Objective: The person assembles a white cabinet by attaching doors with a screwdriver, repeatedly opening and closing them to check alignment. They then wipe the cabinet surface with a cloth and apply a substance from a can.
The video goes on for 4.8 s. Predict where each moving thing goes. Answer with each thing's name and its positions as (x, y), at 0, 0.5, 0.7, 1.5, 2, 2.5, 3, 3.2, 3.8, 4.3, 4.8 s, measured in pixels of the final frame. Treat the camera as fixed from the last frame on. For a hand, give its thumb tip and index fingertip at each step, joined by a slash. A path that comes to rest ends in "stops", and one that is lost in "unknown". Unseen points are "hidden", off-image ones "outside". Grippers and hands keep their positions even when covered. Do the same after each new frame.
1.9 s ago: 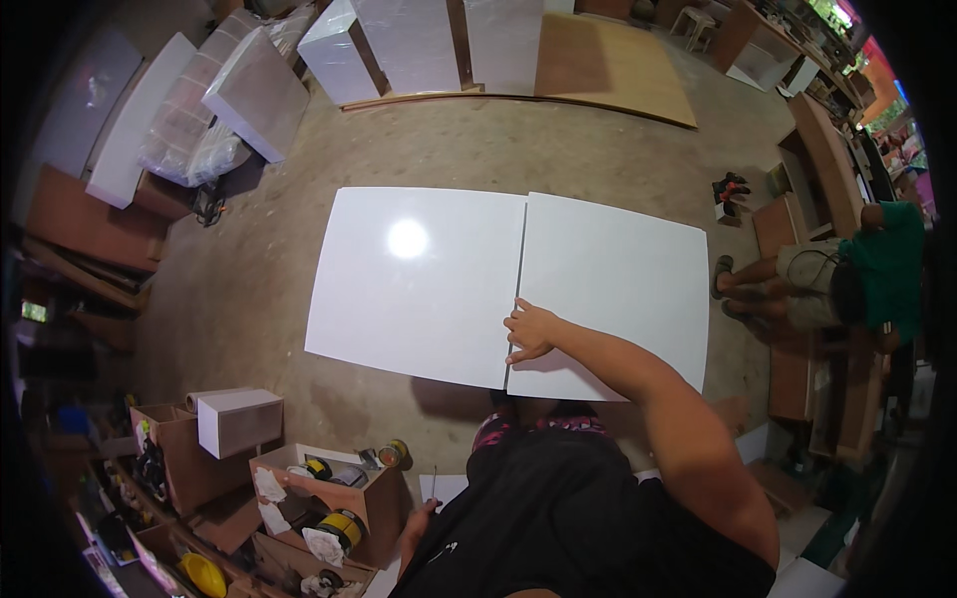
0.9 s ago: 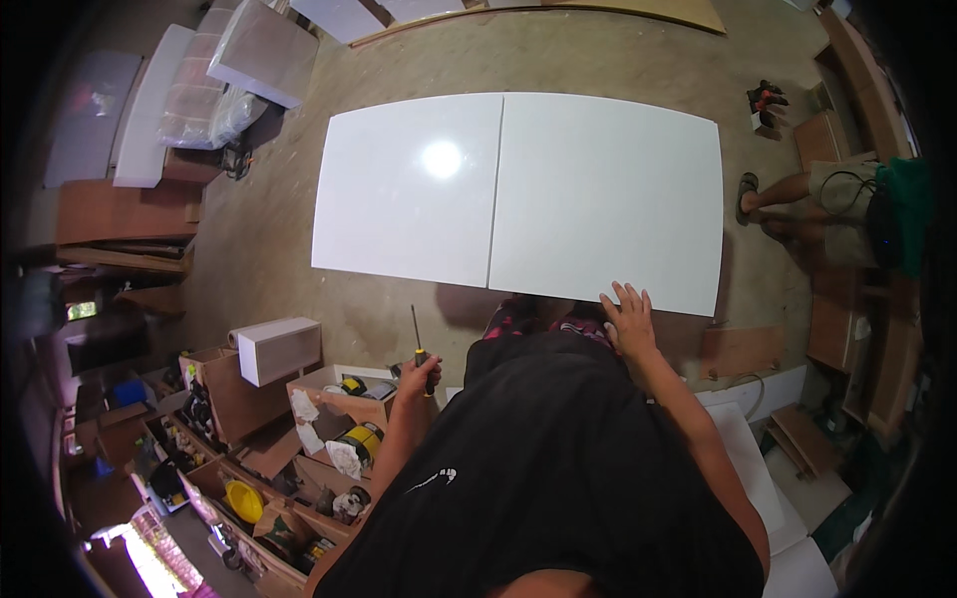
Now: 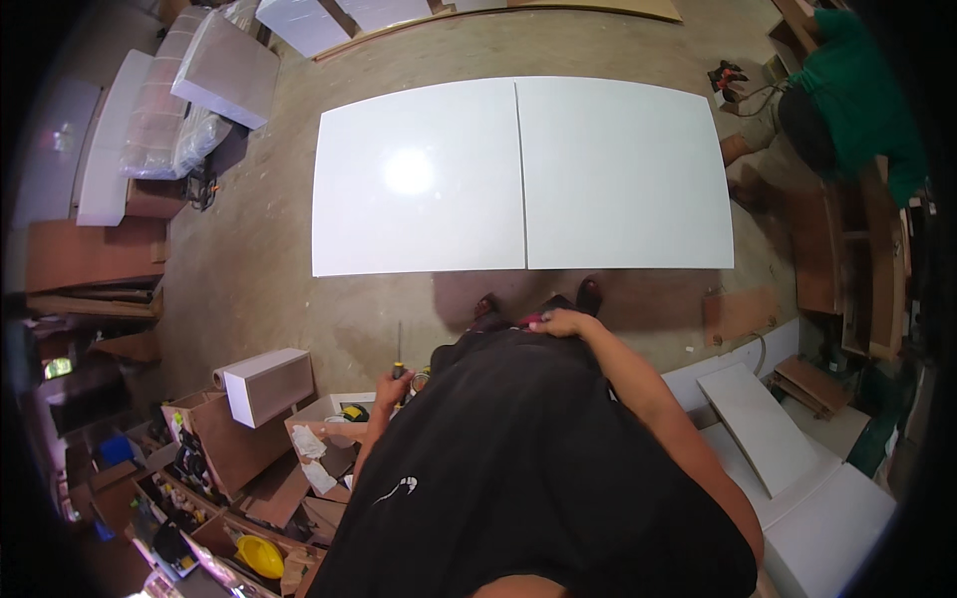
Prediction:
black and yellow screwdriver: (398, 368) (353, 368) (367, 349) (369, 357) (370, 356) (544, 249) (671, 235) stops
glossy white cabinet door: (628, 172) (628, 172) (628, 172) (630, 176) (624, 176) (748, 136) (806, 171) (801, 175) (794, 175) (795, 173) (777, 167)
left hand: (412, 371)/(409, 377) (365, 374)/(362, 379) (375, 358)/(370, 361) (375, 368)/(373, 370) (381, 363)/(375, 372) (537, 261)/(532, 262) (664, 233)/(667, 238) (664, 233)/(665, 239) (665, 234)/(664, 235) stops
right hand: (532, 326)/(544, 320) (506, 312)/(507, 304) (531, 299)/(530, 295) (560, 238)/(554, 245) (562, 245)/(549, 251) (792, 262)/(773, 256) (877, 283)/(854, 262) (879, 281)/(858, 260) (872, 287)/(849, 271) (870, 277)/(846, 265) (843, 278)/(822, 261)

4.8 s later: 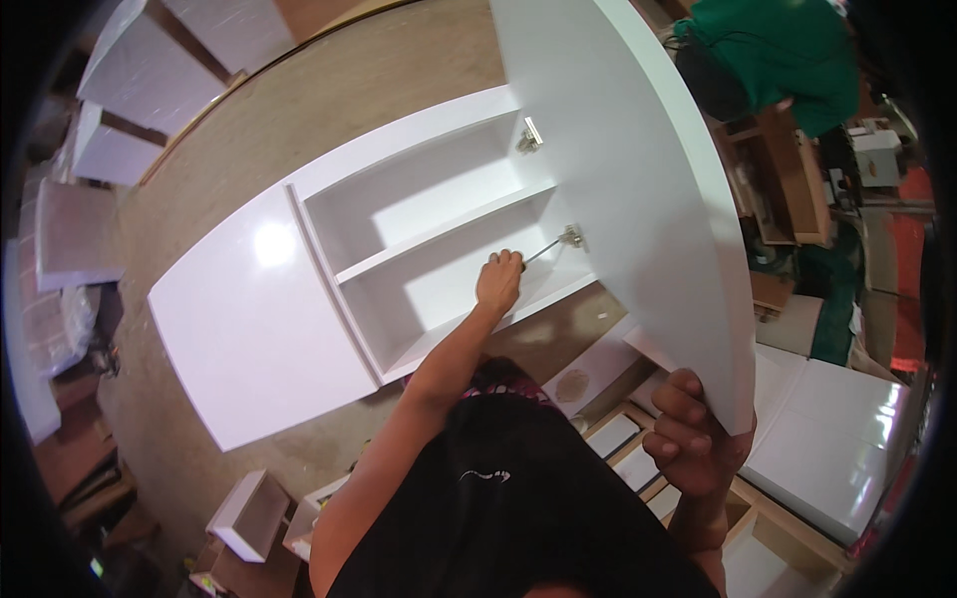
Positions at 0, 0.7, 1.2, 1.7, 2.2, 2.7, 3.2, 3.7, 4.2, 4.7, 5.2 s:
black and yellow screwdriver: (526, 263) (329, 502) (319, 500) (316, 494) (317, 492) (313, 490) (321, 485) (352, 493) (355, 494) (358, 495) (282, 394)
glossy white cabinet door: (628, 172) (445, 233) (446, 224) stops
left hand: (508, 274)/(511, 265) (335, 507)/(324, 508) (326, 504)/(314, 504) (319, 502)/(310, 498) (321, 499)/(316, 496) (316, 499)/(312, 494) (325, 493)/(321, 488) (359, 500)/(355, 497) (407, 509)/(405, 509) (385, 493)/(384, 493) (299, 401)/(299, 405)
right hand: (739, 374)/(698, 384) (397, 370)/(394, 372) (404, 365)/(406, 367) (408, 377)/(406, 375) (419, 356)/(394, 366) (423, 356)/(399, 362) (410, 370)/(403, 374) (335, 308)/(338, 310) (305, 180)/(296, 175) (288, 202)/(295, 173) (446, 343)/(452, 350)

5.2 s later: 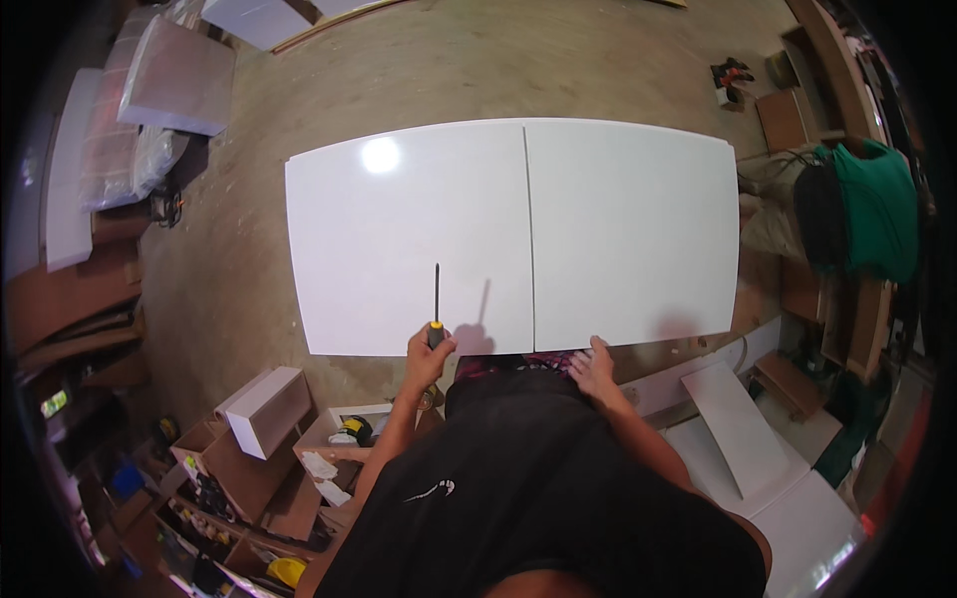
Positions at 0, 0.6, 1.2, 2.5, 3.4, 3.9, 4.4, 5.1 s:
black and yellow screwdriver: (435, 324) (496, 199) (540, 111) (679, 203) (677, 203) (677, 195) stops
glossy white cabinet door: (640, 232) (640, 232) (640, 232) (820, 261) (824, 258) (827, 263) stops
left hand: (454, 338)/(449, 341) (500, 218)/(491, 215) (530, 124)/(526, 117) (674, 206)/(677, 204) (671, 198)/(674, 205) (665, 201)/(670, 189) (666, 196)/(668, 192) (673, 201)/(671, 195)
right hand: (593, 331)/(587, 338) (583, 321)/(556, 335) (583, 331)/(553, 336) (834, 434)/(834, 429) (833, 450)/(837, 427) (833, 459)/(841, 436) (837, 457)/(836, 436) (841, 450)/(840, 426)

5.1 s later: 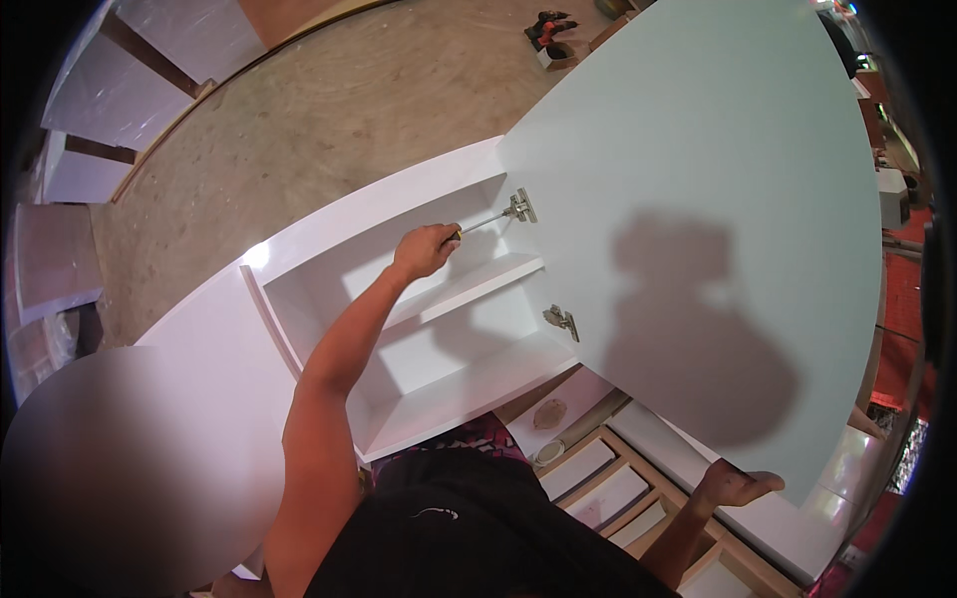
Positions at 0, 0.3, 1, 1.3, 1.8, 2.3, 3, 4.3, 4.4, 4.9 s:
black and yellow screwdriver: (461, 233) (462, 236) (504, 352) (506, 352) (507, 342) (491, 355) (266, 497) (364, 556) (362, 557) (277, 528)
glossy white cabinet door: (703, 239) (701, 240) (699, 243) (699, 245) (703, 250) (677, 268) (419, 320) (425, 287) stops
left hand: (457, 245)/(456, 236) (456, 256)/(452, 244) (501, 351)/(509, 349) (501, 351)/(508, 350) (499, 347)/(504, 343) (485, 369)/(484, 351) (274, 508)/(269, 496) (370, 559)/(368, 556) (367, 558)/(365, 556) (292, 538)/(287, 526)
right hand: (776, 487)/(770, 455) (778, 483)/(773, 448) (781, 476)/(770, 456) (783, 478)/(780, 451) (775, 494)/(788, 452) (714, 525)/(729, 487) (370, 473)/(351, 471) (375, 462)/(347, 435) (374, 464)/(347, 434) (312, 536)/(303, 510)

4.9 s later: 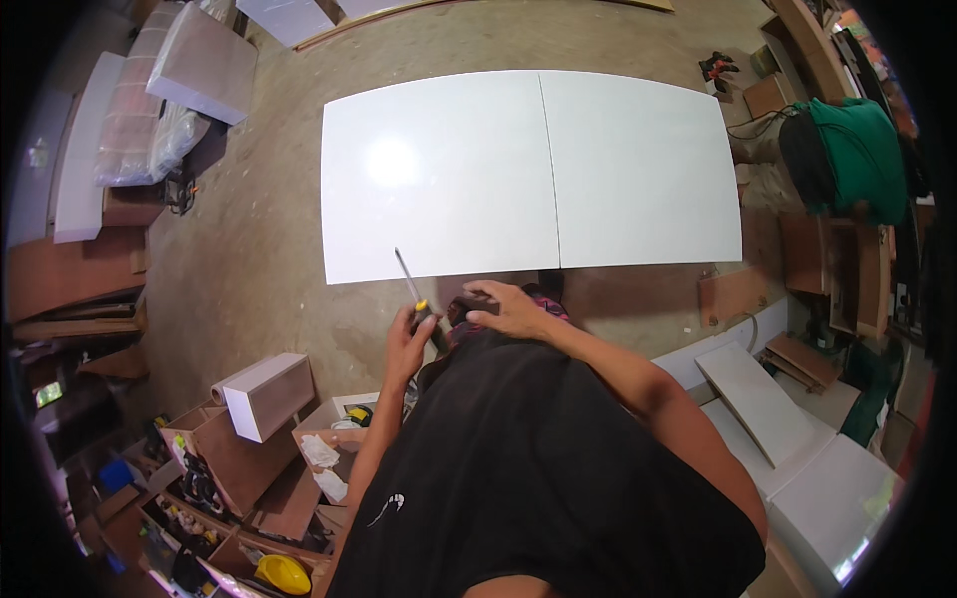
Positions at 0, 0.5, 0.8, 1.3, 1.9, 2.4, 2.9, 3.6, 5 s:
black and yellow screwdriver: (420, 303) (612, 257) (621, 204) (620, 202) (617, 202) (413, 162) (390, 147) (385, 137) (389, 145)
glossy white cabinet door: (438, 176) (438, 176) (438, 176) (433, 180) (346, 130) (242, 168) (220, 187) (213, 186) (206, 191)
left hand: (434, 320)/(431, 309) (499, 258)/(503, 265) (506, 257)/(510, 272) (493, 261)/(509, 267) (342, 302)/(368, 286) (205, 354)/(192, 356) (189, 396)/(167, 393) (179, 398)/(161, 384) (174, 396)/(158, 386)
right hand: (475, 313)/(476, 286) (595, 262)/(593, 274) (610, 214)/(617, 225) (613, 208)/(616, 221) (610, 209)/(613, 220) (424, 169)/(430, 161) (401, 152)/(401, 142) (400, 141)/(395, 133) (394, 135)/(397, 157)

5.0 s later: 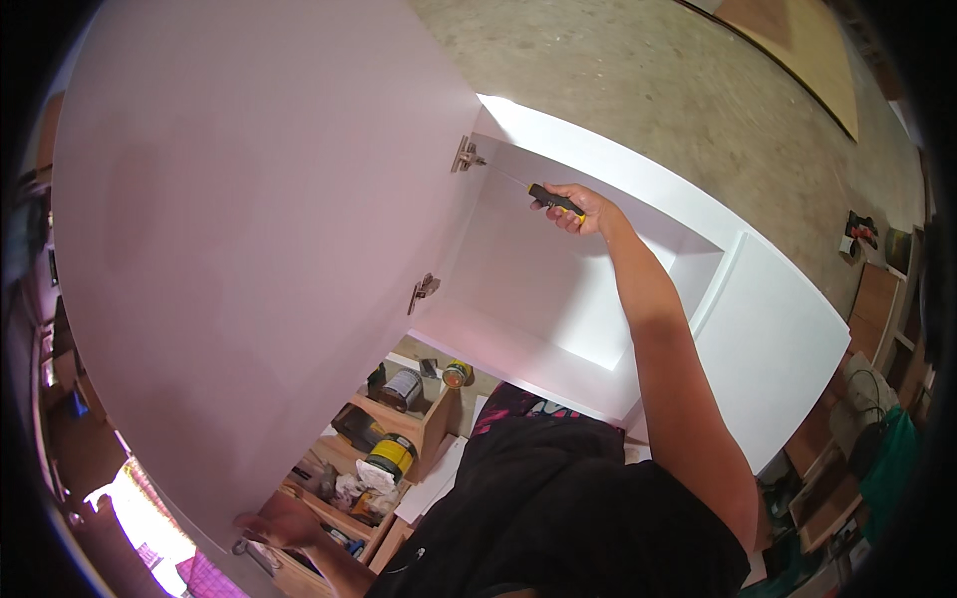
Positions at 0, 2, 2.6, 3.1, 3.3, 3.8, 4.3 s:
black and yellow screwdriver: (532, 190) (485, 307) (485, 301) (516, 309) (610, 345) (724, 438) (704, 454)
glossy white cabinet door: (254, 232) (258, 260) (264, 253) (292, 243) (395, 286) (606, 315) (595, 301)
left hand: (235, 521)/(208, 494) (229, 522)/(206, 497) (235, 522)/(212, 493) (277, 495)/(253, 497) (380, 510)/(362, 498) (616, 433)/(640, 423) (599, 437)/(618, 409)
right hand: (545, 182)/(536, 210) (494, 303)/(494, 321) (487, 307)/(497, 313) (517, 309)/(517, 329) (614, 350)/(604, 364) (724, 446)/(710, 448) (703, 461)/(693, 463)

